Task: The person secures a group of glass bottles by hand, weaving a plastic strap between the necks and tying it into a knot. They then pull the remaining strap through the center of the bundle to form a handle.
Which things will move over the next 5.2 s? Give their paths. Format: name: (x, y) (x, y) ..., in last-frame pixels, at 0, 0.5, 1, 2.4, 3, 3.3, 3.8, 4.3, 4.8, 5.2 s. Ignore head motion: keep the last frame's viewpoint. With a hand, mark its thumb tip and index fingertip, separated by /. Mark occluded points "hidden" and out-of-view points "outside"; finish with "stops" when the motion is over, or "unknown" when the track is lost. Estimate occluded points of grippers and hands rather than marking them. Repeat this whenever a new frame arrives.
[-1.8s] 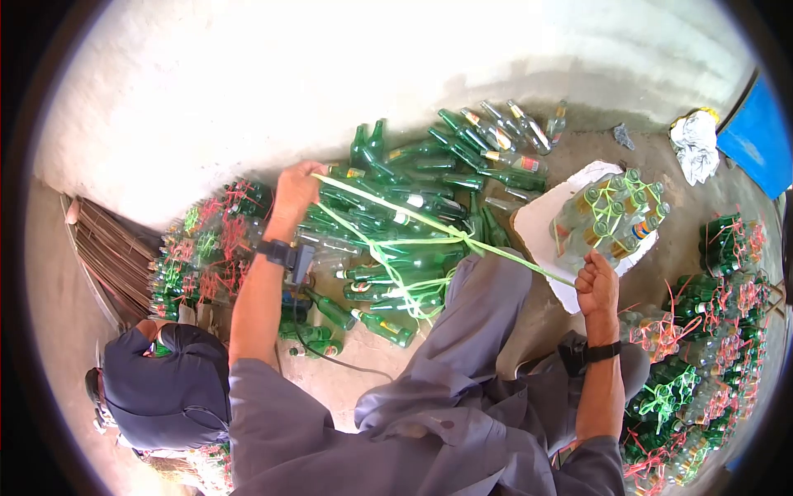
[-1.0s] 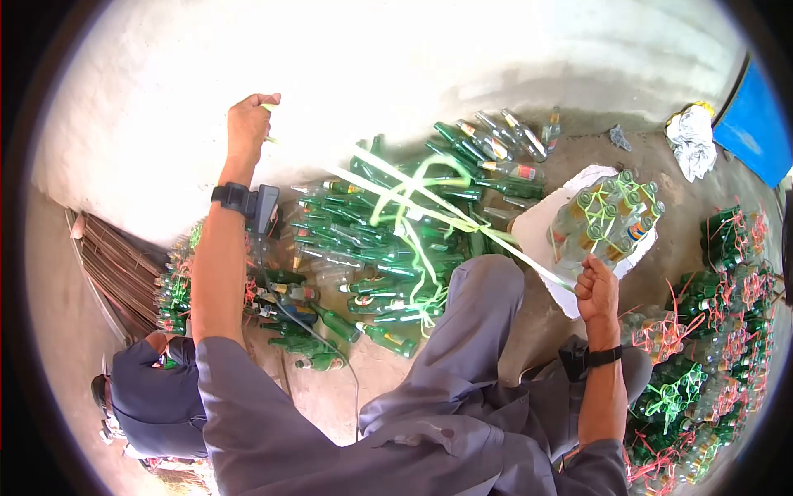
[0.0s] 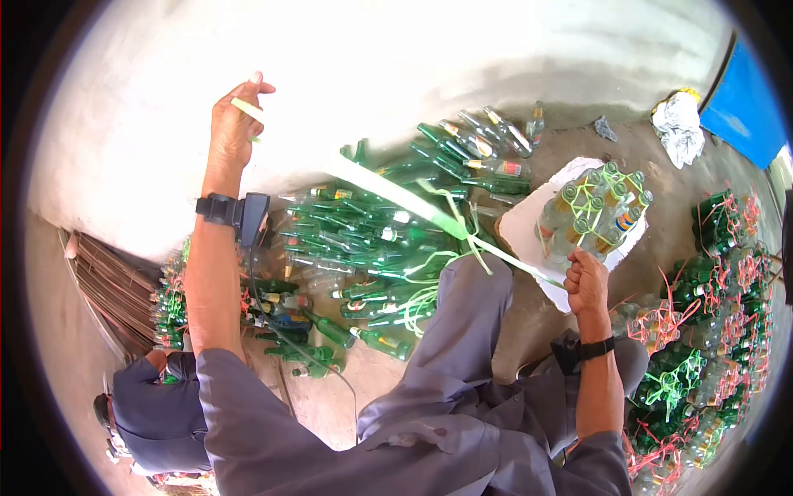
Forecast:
light green plastic strap: (462, 232) (468, 248) (463, 248) (459, 263) (461, 303) (463, 301) (467, 303) (488, 296) (518, 295) (530, 297)
left hand: (252, 73)/(267, 92) (318, 213)/(318, 216) (392, 268)/(392, 252) (435, 261)/(434, 260) (423, 330)/(424, 329) (430, 302)/(432, 285) (456, 304)/(462, 297) (484, 299)/(484, 294) (516, 299)/(517, 295) (529, 299)/(530, 297)
right hand: (578, 248)/(575, 259) (588, 251)/(585, 262) (586, 252)/(583, 263) (588, 253)/(584, 263) (585, 254)/(581, 264) (584, 254)/(580, 264) (583, 254)/(577, 264) (585, 255)/(578, 266) (592, 259)/(585, 267) (591, 260)/(586, 266)

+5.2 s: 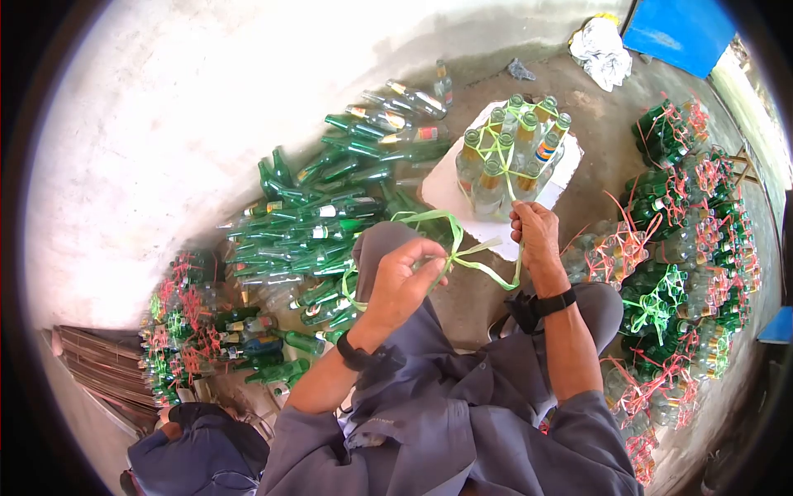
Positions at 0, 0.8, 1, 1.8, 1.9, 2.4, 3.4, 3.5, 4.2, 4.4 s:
light green plastic strap: (452, 257) (457, 252) (462, 249) (467, 239) (470, 235) (469, 234) (458, 236) (459, 242) stops
left hand: (442, 261)/(445, 257) (447, 255)/(449, 252) (451, 253)/(454, 251) (428, 240)/(429, 228) (429, 238)/(426, 223) (390, 230)/(393, 217) (442, 250)/(444, 240) (453, 254)/(453, 245) (448, 251)/(449, 240) (449, 252)/(449, 240)
right hand: (516, 201)/(513, 208) (511, 207)/(503, 210) (483, 228)/(476, 238) (476, 240)/(466, 246) (478, 236)/(467, 243) (480, 232)/(468, 242) (471, 236)/(459, 243) (468, 241)/(457, 249) (463, 245)/(461, 251) (462, 245)/(460, 251)

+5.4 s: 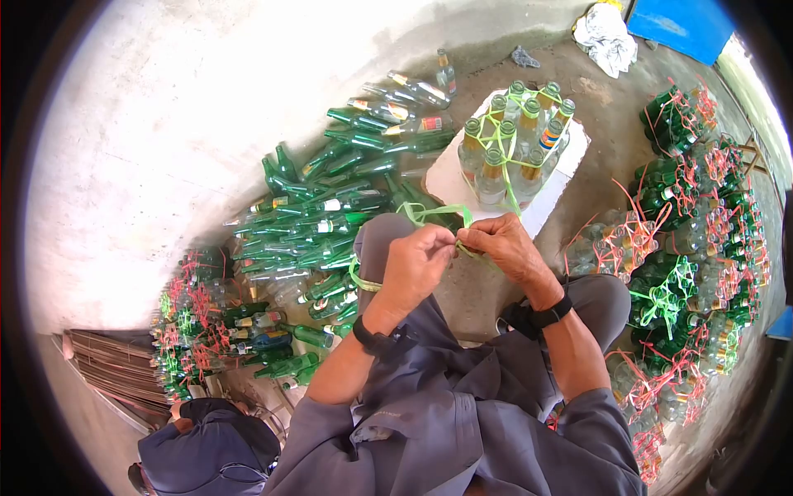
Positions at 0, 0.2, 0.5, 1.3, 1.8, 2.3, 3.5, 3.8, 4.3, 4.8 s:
right hand: (463, 234)/(463, 249) (462, 234)/(466, 253) (462, 234)/(468, 253) (472, 233)/(469, 231) (463, 241)/(461, 239) (463, 238)/(462, 239) (458, 252)/(459, 246) (456, 240)/(456, 249) (460, 241)/(457, 247) (466, 238)/(467, 245)

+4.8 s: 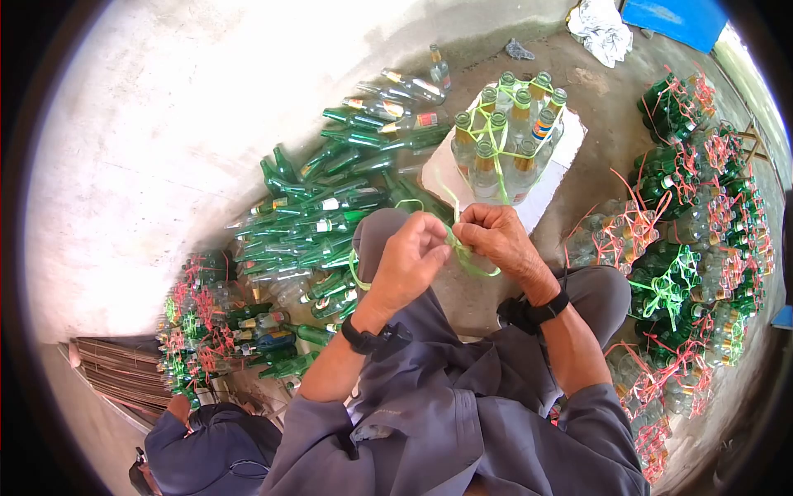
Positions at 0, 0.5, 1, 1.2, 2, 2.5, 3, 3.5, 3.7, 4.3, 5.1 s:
light green plastic strap: (452, 237) (455, 233) (453, 234) (450, 237) (443, 244) (442, 242) (440, 237) stops
left hand: (446, 250)/(442, 234) (447, 248)/(448, 230) (449, 252)/(456, 242) (448, 251)/(452, 247) (438, 244)/(440, 236) (434, 247)/(438, 236) (436, 235)/(436, 232) (423, 234)/(423, 227) (419, 232)/(416, 222) (426, 241)/(432, 232) (424, 231)/(429, 229)
right hand: (457, 231)/(459, 239) (460, 218)/(459, 229) (455, 219)/(450, 225) (452, 225)/(450, 228) (454, 246)/(452, 249) (452, 244)/(449, 244) (448, 243)/(449, 238) (456, 240)/(449, 232) (459, 238)/(451, 230) (467, 220)/(474, 196) (453, 250)/(460, 243)

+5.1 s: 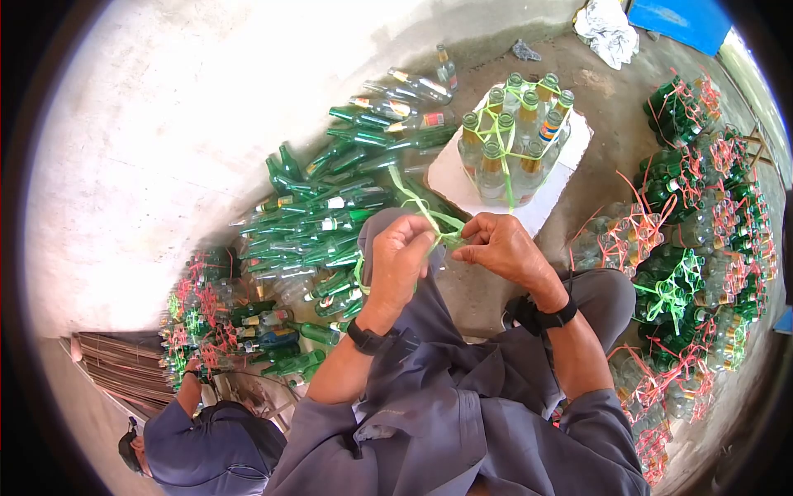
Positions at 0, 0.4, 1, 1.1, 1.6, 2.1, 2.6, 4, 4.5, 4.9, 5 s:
light green plastic strap: (444, 237) (444, 240) (440, 241) (438, 239) (422, 234) (429, 234) (438, 245) stops
left hand: (430, 232)/(436, 230) (432, 228)/(439, 229) (424, 221)/(432, 228) (419, 217)/(427, 224) (387, 211)/(397, 217) (391, 213)/(404, 215) (408, 221)/(422, 221) (419, 240)/(378, 197) (437, 242)/(438, 237) (345, 206)/(352, 202) (322, 202)/(324, 195)
right hand: (459, 251)/(466, 244) (458, 251)/(467, 253) (458, 259)/(467, 265) (462, 261)/(474, 268) (501, 259)/(510, 256) (481, 230)/(487, 215) (441, 262)/(441, 248) (451, 250)/(455, 260) (450, 256)/(459, 258) (452, 256)/(452, 249) (453, 255)/(451, 248)

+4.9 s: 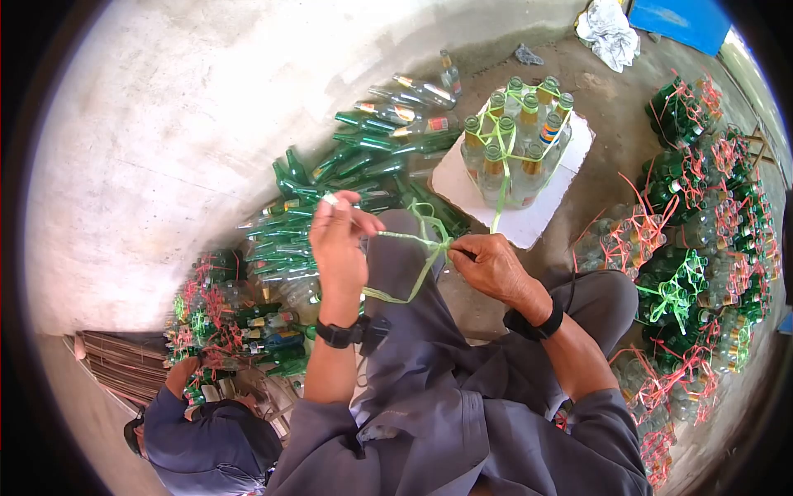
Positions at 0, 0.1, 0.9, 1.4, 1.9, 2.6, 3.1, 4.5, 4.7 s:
left hand: (350, 205)/(357, 202) (328, 201)/(329, 195) (436, 253)/(435, 242) (428, 255)/(425, 252) (413, 255)/(411, 251) (421, 256)/(423, 251) (424, 256)/(430, 245) (436, 244)/(440, 253) (427, 237)/(433, 247)

